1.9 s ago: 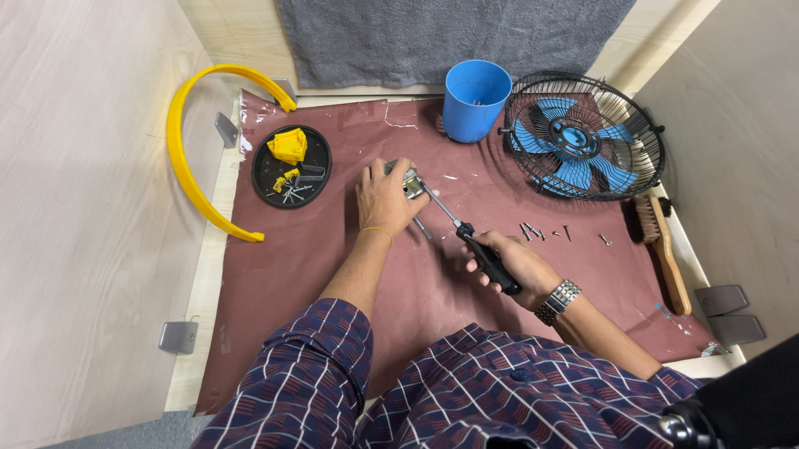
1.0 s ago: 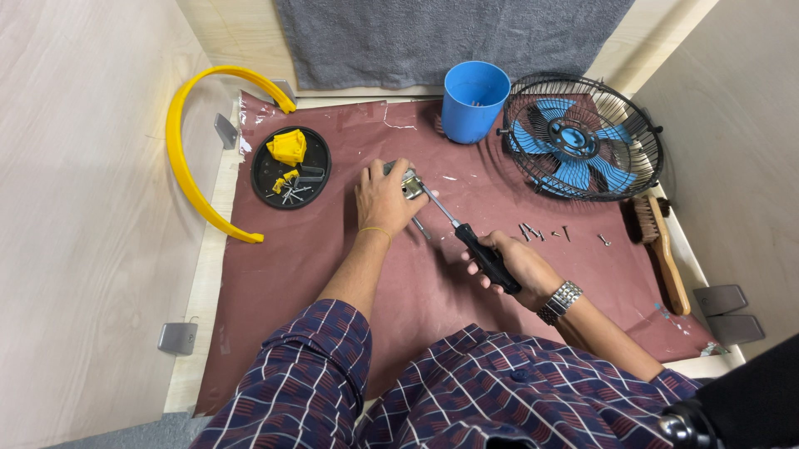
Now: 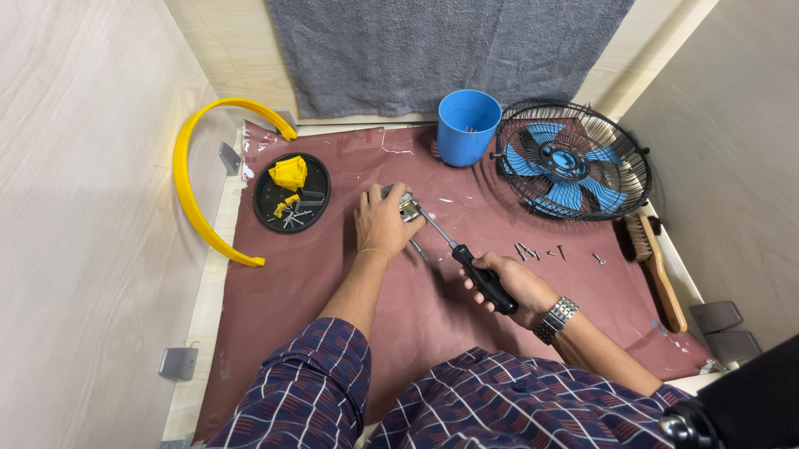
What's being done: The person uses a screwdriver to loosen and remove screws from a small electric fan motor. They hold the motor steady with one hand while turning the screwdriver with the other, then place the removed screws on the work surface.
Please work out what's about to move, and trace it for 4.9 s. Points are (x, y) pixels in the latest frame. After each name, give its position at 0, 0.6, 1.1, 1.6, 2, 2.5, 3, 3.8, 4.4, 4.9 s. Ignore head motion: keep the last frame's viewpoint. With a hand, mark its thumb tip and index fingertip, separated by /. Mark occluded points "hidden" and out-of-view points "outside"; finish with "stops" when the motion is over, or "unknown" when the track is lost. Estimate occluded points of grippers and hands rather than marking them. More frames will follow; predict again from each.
black-handled screwdriver: (466, 258) (469, 255) (470, 256) (470, 257) (473, 256) (478, 252) (485, 243) (482, 248) (480, 249) (476, 254)
right hand: (480, 261)/(466, 275) (481, 259)/(470, 269) (483, 255)/(469, 272) (483, 256)/(468, 275) (486, 253)/(472, 268) (491, 251)/(477, 267) (499, 243)/(489, 258) (497, 244)/(481, 266) (490, 250)/(485, 266) (483, 258)/(482, 268)

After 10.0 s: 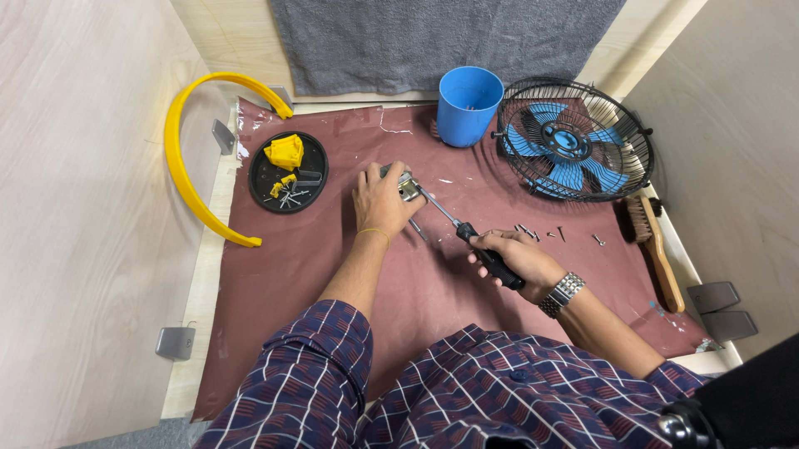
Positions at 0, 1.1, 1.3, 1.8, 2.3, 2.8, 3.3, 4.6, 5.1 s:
right hand: (479, 238)/(472, 250) (480, 238)/(471, 250) (481, 236)/(468, 250) (481, 238)/(468, 254) (484, 232)/(471, 251) (482, 243)/(475, 254) (488, 234)/(477, 253) (493, 232)/(479, 249) (494, 228)/(476, 244)

